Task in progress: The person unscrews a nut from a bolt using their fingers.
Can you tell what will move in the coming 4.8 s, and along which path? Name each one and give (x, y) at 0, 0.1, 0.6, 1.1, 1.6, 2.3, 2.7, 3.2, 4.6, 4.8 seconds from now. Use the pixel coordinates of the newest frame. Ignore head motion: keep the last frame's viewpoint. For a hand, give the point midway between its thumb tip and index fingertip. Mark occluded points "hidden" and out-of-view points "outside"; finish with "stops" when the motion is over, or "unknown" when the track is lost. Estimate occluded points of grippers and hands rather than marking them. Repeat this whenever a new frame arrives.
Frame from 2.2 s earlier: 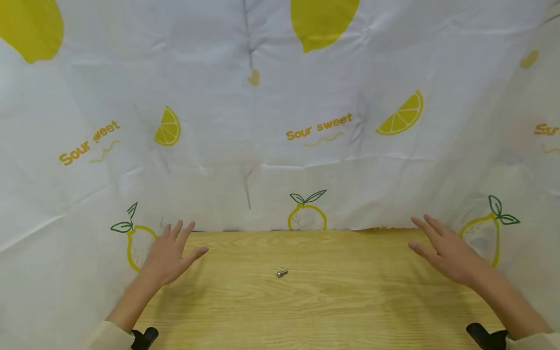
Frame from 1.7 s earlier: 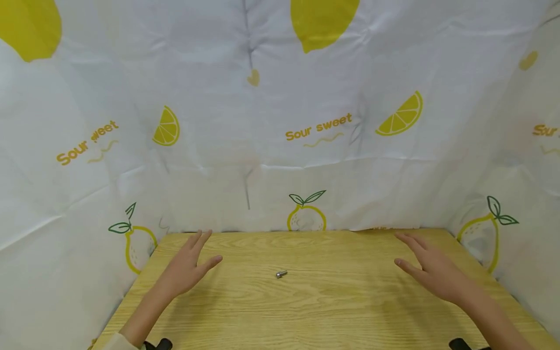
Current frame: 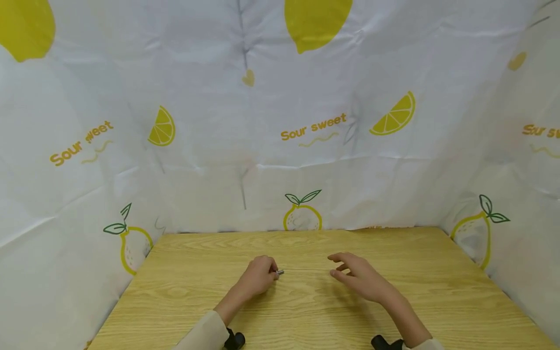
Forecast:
small silver bolt: (280, 273) (280, 272) (286, 265) (292, 264) (297, 266) (297, 268) (298, 268) (303, 266) (303, 262) (299, 262)
small silver nut: hidden hidden hidden (289, 265) (297, 266) (298, 268) (299, 268) (300, 266) (302, 262) (301, 261)
left hand: (285, 276) (286, 275) (292, 269) (298, 268) (303, 270) (307, 272) (307, 272) stops
right hand: (335, 265) (334, 265) (328, 257) (319, 260) (309, 269) (305, 271) (305, 272) (305, 270) (308, 264) (309, 262)

